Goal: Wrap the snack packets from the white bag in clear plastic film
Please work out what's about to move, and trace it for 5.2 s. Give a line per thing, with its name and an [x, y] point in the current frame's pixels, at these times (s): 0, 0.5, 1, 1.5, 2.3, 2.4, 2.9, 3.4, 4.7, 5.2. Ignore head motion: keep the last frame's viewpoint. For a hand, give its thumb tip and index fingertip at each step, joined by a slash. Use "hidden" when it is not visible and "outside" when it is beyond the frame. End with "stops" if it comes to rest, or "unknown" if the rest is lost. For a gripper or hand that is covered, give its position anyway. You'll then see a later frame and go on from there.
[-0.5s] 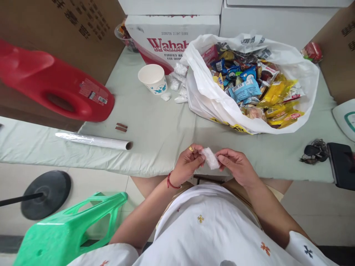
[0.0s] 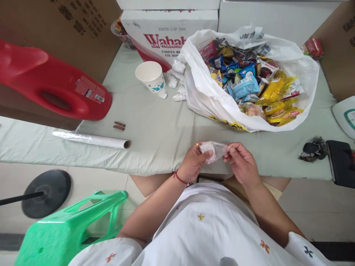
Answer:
clear plastic film piece: [212, 151] [218, 155] [217, 152] [228, 151] [233, 151] [240, 150] [240, 161] [236, 150] [224, 157] [213, 154]
left hand: [216, 152]/[208, 146] [217, 150]/[211, 153] [213, 149]/[209, 152] [214, 148]/[206, 147] [224, 149]/[213, 143] [220, 149]/[212, 147] [229, 148]/[221, 142] [205, 138]/[209, 144] [191, 138]/[188, 145] [198, 139]/[194, 147]
right hand: [230, 148]/[227, 151] [225, 148]/[224, 149] [228, 149]/[227, 152] [232, 150]/[232, 151] [255, 150]/[254, 153] [266, 147]/[266, 150] [263, 164]/[261, 166] [275, 152]/[276, 154] [273, 162]/[273, 162] [229, 161]/[226, 159]

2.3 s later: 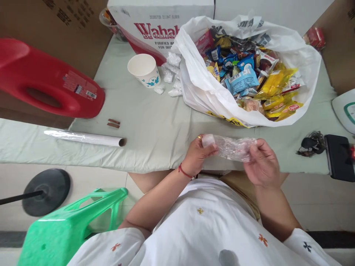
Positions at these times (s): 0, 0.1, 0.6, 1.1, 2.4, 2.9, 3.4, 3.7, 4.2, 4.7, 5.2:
clear plastic film piece: [230, 148] [238, 147] [237, 158] [234, 147] [221, 153] [210, 150] [217, 159] [217, 156] [214, 152] [217, 152] [218, 154]
left hand: [221, 145]/[210, 140] [217, 145]/[209, 143] [226, 144]/[218, 138] [202, 134]/[205, 141] [188, 135]/[185, 142] [194, 136]/[191, 144] [208, 149]/[200, 141] [196, 139]/[193, 146] [199, 138]/[203, 148] [199, 139]/[196, 152] [198, 137]/[195, 137]
right hand: [252, 146]/[252, 149] [263, 144]/[264, 146] [260, 161]/[258, 162] [273, 148]/[274, 149] [271, 158]/[270, 158] [227, 157]/[224, 156] [229, 152]/[228, 157] [239, 149]/[239, 153] [225, 159]/[230, 136] [235, 133]/[235, 137] [236, 131]/[235, 136]

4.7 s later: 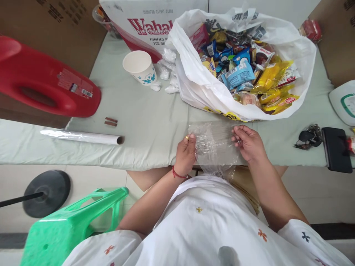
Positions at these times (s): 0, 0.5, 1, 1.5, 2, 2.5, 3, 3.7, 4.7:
clear plastic film piece: [214, 146] [216, 149] [221, 150] [207, 141] [200, 138] [206, 139] [211, 141] [214, 143] [209, 141]
left hand: [196, 134]/[194, 148] [195, 133]/[192, 133] [212, 134]/[209, 135] [179, 129]/[175, 135] [169, 127]/[168, 132] [166, 126]/[170, 139] [191, 149]/[182, 156] [201, 156]/[192, 153] [193, 150]/[184, 155]
right hand: [232, 127]/[233, 132] [234, 126]/[233, 132] [236, 127]/[234, 133] [235, 125]/[233, 131] [229, 121]/[228, 125] [240, 122]/[240, 130] [243, 122]/[241, 129] [243, 121]/[243, 129] [221, 156]/[227, 138]

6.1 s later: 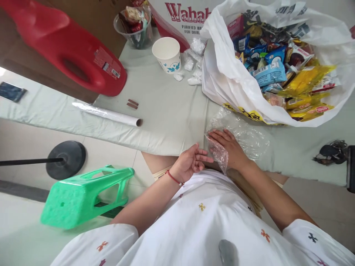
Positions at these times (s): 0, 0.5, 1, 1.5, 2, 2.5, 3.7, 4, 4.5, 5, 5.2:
clear plastic film piece: [239, 138] [241, 139] [233, 147] [225, 142] [227, 145] [234, 147] [224, 146] [224, 148] [221, 145] [224, 143] [230, 147]
left hand: [203, 142]/[207, 155] [225, 146]/[218, 155] [196, 151]/[186, 158] [183, 136]/[176, 143] [185, 133]/[182, 138] [220, 123]/[216, 130] [214, 129]/[212, 129] [214, 127]/[210, 125] [214, 146]/[213, 148] [211, 163]/[216, 141] [203, 162]/[215, 146]
right hand: [213, 149]/[205, 139] [212, 152]/[205, 139] [211, 149]/[205, 137] [219, 134]/[220, 117] [229, 133]/[229, 120] [229, 133]/[229, 121] [248, 144]/[252, 133] [239, 138]/[242, 129] [244, 148]/[243, 150] [251, 138]/[250, 143] [259, 133]/[260, 139]

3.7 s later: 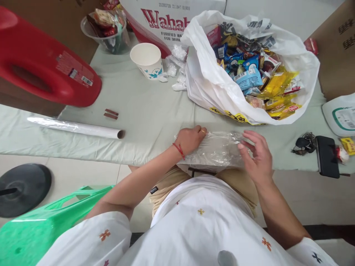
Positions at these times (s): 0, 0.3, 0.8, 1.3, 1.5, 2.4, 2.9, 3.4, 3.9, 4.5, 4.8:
clear plastic film piece: [215, 149] [215, 151] [212, 149] [215, 146] [221, 150] [220, 148] [214, 148] [205, 146] [201, 147] [201, 146] [208, 145]
left hand: [204, 133]/[202, 133] [203, 131]/[199, 129] [205, 151]/[204, 153] [204, 168]/[206, 145] [196, 168]/[206, 150] [190, 166]/[205, 155] [189, 165]/[204, 153] [177, 162]/[182, 144] [178, 147]/[179, 153] [178, 144]/[176, 139] [212, 123]/[207, 115]
right hand: [237, 145]/[239, 134] [228, 139]/[230, 131] [234, 149]/[233, 151] [239, 139]/[238, 143] [246, 134]/[247, 138] [236, 115]/[240, 120] [237, 128]/[234, 125] [191, 124]/[188, 114] [192, 121]/[190, 110] [192, 120]/[189, 111] unknown

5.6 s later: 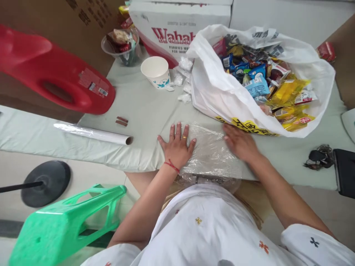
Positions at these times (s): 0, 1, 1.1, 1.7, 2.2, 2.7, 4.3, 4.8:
clear plastic film piece: [211, 153] [207, 156] [206, 156] [203, 156] [206, 154] [204, 153] [192, 151] [198, 153]
clear plastic bowl of snacks: [122, 47] [122, 47] [122, 47] [122, 47] [122, 47] [122, 47] [127, 75] hidden
left hand: [194, 140]/[188, 126] [195, 145]/[188, 130] [195, 147]/[188, 131] [190, 150]/[182, 134] [189, 149]/[183, 134] [189, 149]/[181, 134] [180, 147]/[178, 134] [181, 147]/[179, 133]
right hand: [223, 140]/[220, 130] [194, 128]/[198, 128] [194, 128]/[198, 127] [194, 136]/[206, 134] [202, 124]/[211, 125] [213, 131]/[218, 129] [128, 83]/[131, 86] unknown

